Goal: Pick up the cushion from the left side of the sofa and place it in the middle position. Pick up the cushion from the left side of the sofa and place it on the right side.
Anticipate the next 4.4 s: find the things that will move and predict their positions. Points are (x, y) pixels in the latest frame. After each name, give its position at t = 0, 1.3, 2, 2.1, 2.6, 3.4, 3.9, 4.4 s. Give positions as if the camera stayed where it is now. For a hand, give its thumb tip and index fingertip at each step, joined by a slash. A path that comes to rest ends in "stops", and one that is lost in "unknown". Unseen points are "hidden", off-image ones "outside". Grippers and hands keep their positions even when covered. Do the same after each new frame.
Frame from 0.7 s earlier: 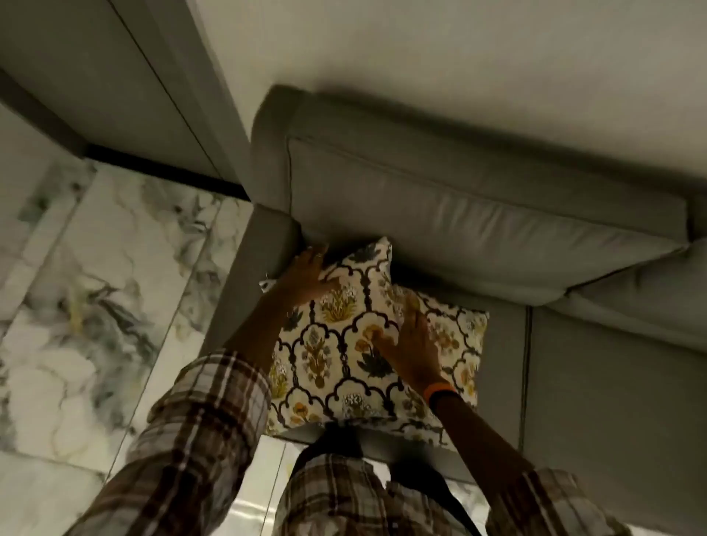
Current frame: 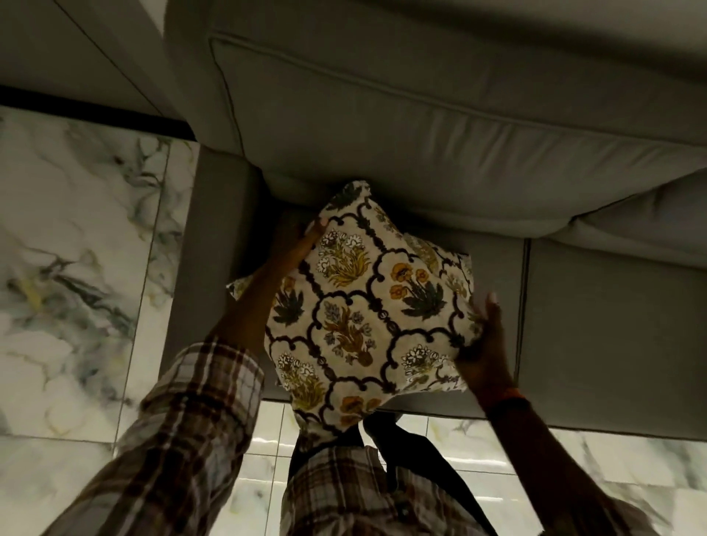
floral patterned cushion: (356, 315) (592, 256) (568, 258) stops
floral patterned cushion: (444, 282) (444, 282) (423, 316) (415, 317) (411, 282) (690, 280) (679, 273) (645, 272)
left hand: (330, 213)/(310, 222) (600, 276)/(546, 236) (469, 277)/(447, 244) (430, 273)/(396, 241) (395, 275)/(350, 260) outside outside outside
right hand: (482, 299)/(454, 292) (687, 269)/(650, 264) (533, 332)/(510, 327) (491, 325)/(485, 322) (509, 285)/(489, 278) outside outside outside

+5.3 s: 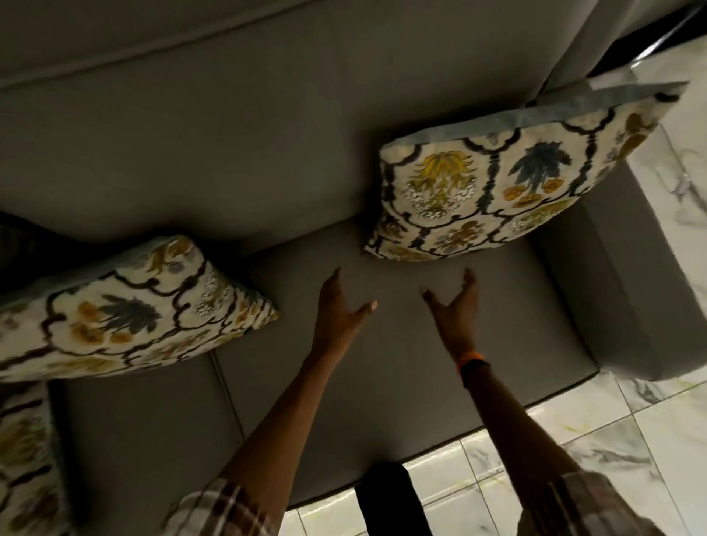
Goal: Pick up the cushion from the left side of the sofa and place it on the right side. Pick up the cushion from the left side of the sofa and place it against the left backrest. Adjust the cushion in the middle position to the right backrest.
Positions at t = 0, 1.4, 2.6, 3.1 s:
floral patterned cushion: (122, 315) (122, 315) (122, 315) (146, 307)
floral patterned cushion: (24, 459) outside outside outside
left hand: (379, 304)/(340, 270) outside (58, 427)/(17, 381) (84, 382)/(61, 340)
right hand: (419, 293)/(463, 271) outside (186, 363)/(240, 318) (183, 335)/(202, 285)

